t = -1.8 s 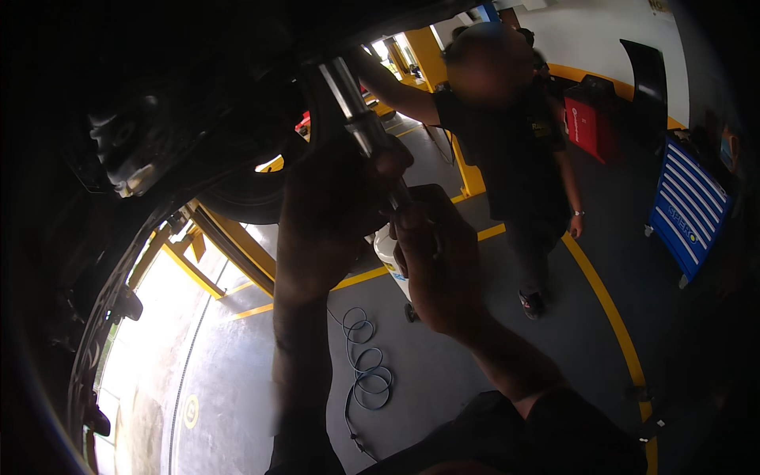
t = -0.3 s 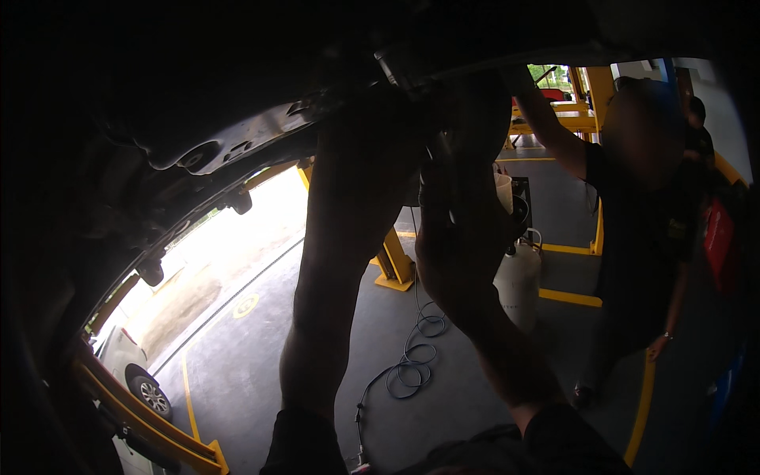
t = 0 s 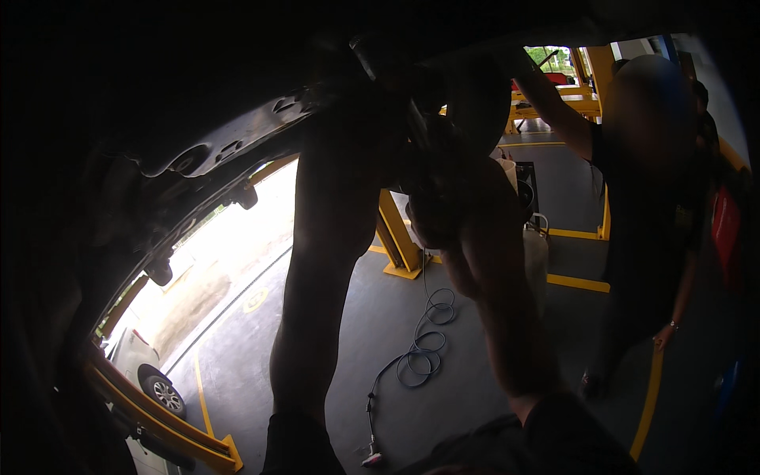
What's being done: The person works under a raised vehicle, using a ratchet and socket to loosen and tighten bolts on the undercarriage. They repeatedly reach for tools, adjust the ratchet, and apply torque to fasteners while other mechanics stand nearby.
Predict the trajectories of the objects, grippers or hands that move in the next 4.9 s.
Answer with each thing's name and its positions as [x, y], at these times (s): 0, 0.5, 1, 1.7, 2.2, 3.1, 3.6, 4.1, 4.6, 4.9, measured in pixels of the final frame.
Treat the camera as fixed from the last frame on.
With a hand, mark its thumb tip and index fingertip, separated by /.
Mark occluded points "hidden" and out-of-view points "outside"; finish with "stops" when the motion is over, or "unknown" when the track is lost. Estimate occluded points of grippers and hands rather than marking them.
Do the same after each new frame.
chrome socket with extension bar: [401, 101] [415, 99] [412, 103] [399, 99] [410, 100] [361, 145] [397, 149] [449, 252] [451, 413] [455, 408]
left hand: [395, 141]/[399, 114] [398, 123]/[404, 102] [398, 120]/[401, 102] [389, 138]/[392, 112] [394, 141]/[394, 110] [347, 126]/[325, 95] [326, 122]/[308, 86] [450, 280]/[467, 265] [459, 409]/[483, 407] [459, 417]/[477, 417]
right hand: [419, 179]/[433, 131] [416, 183]/[436, 145] [409, 175]/[420, 134] [405, 172]/[410, 152] [431, 185]/[427, 129] [419, 145]/[390, 153] [376, 152]/[399, 122] [452, 292]/[466, 290] [456, 426]/[464, 413] [456, 423]/[466, 420]

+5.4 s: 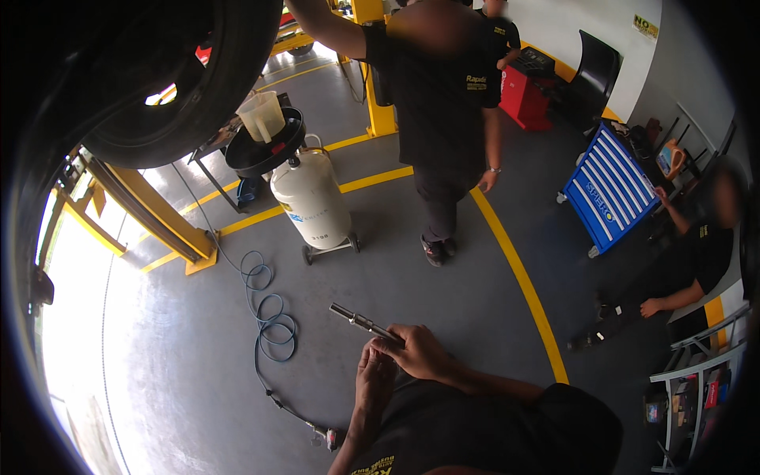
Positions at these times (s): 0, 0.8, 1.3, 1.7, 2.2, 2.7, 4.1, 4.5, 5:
chrome socket with extension bar: [368, 324] [377, 305] [380, 298] [358, 261] [246, 60] [176, 12] outside outside outside
small metal bolt: hidden [317, 303] [329, 289] [318, 238] hidden hidden hidden hidden hidden
left hand: [372, 348]/[383, 340] [302, 301]/[319, 310] [322, 279]/[318, 290] [320, 235]/[333, 241] [265, 73]/[258, 78] [193, 16]/[178, 49] [209, 1]/outside outside/[192, 9] [208, 13]/[182, 14]
right hand: [376, 344]/[389, 344] [400, 317]/[400, 299] [404, 309]/[404, 291] [383, 278]/[383, 282] [294, 141]/[292, 121] [190, 69]/[197, 50] [216, 41]/[204, 58] [235, 24]/[232, 42] [228, 30]/[218, 39]

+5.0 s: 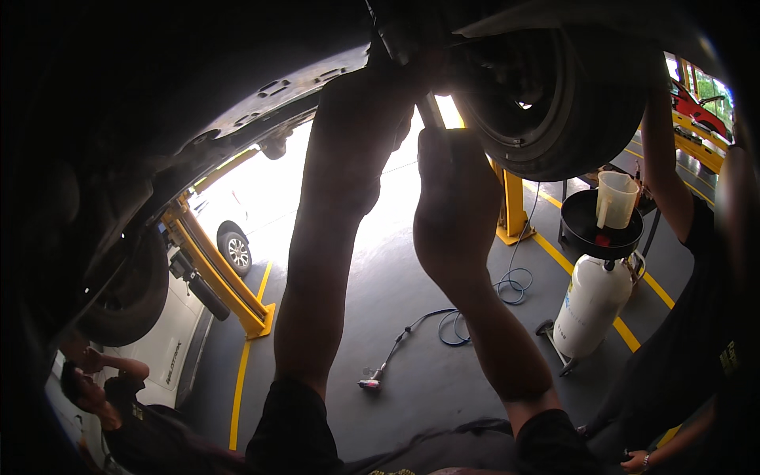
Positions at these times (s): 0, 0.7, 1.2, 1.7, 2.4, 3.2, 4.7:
chrome socket with extension bar: [414, 80] [424, 76] [429, 87] [442, 335] [456, 357] [507, 376] [484, 312]
left hand: [435, 104]/[430, 85] [425, 73]/[427, 89] [413, 163]/[409, 129] [435, 349]/[447, 350] [456, 367]/[468, 373] [491, 353]/[498, 363] [472, 266]/[482, 273]
right hand: [449, 134]/[415, 148] [436, 117]/[435, 134] [446, 154]/[444, 162] [453, 349]/[458, 345] [471, 374]/[478, 374] [499, 397]/[513, 395] [485, 345]/[495, 341]

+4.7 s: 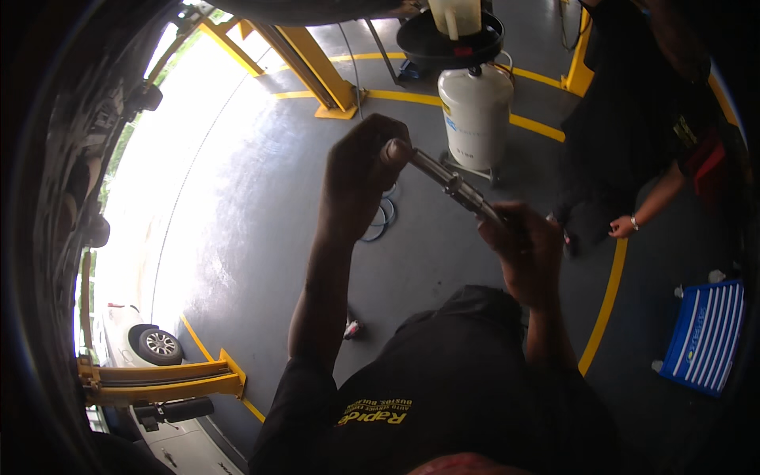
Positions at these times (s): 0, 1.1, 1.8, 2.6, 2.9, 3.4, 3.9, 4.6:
right hand: [483, 223]/[486, 210] [106, 89]/[96, 75] [75, 98]/[105, 56] unknown

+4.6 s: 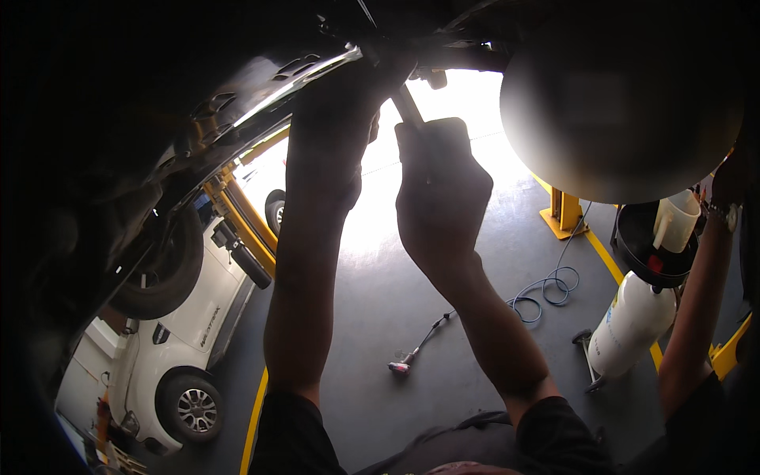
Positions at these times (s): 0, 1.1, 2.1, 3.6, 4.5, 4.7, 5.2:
chrome socket with extension bar: [398, 93] [489, 255] [485, 334] [397, 92] [388, 98] [397, 99] [389, 98]
left hand: [397, 67]/[398, 84] [409, 289]/[409, 268] [436, 289]/[457, 297] [421, 88]/[420, 76] [403, 83]/[419, 82] [417, 93]/[426, 77] [430, 48]/[435, 52]
right hand: [397, 134]/[417, 150] [498, 298]/[511, 314] [504, 362]/[515, 348] [407, 137]/[427, 139] [400, 146]/[401, 162] [433, 115]/[405, 155] [413, 130]/[389, 161]

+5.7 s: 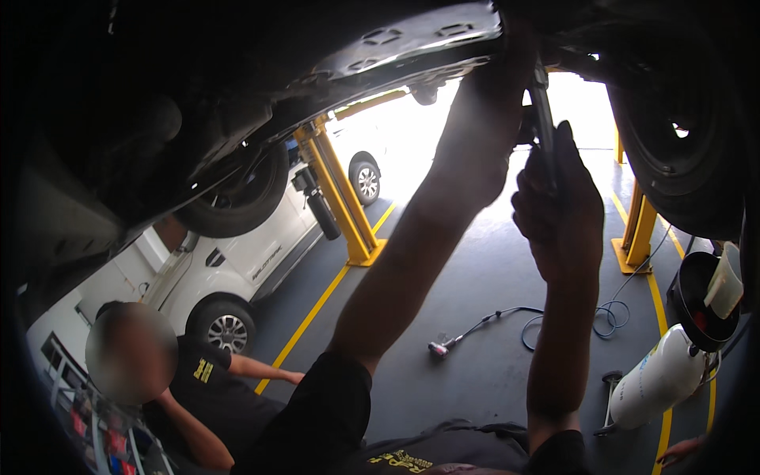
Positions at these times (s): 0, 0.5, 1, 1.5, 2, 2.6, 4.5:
chrome socket with extension bar: [540, 101] [532, 348] [481, 330] [445, 275] [499, 203] [514, 159] [515, 84]
left hand: [520, 64]/[522, 56] [483, 371]/[493, 370] [465, 314]/[474, 313] [426, 259]/[428, 253] [485, 172]/[484, 161] [489, 119]/[496, 106] [530, 92]/[533, 62]
right hand: [567, 128]/[544, 177] [534, 367]/[537, 384] [493, 345]/[499, 351] [456, 283]/[462, 292] [493, 228]/[504, 223] [503, 190]/[511, 184] [504, 107]/[510, 114]

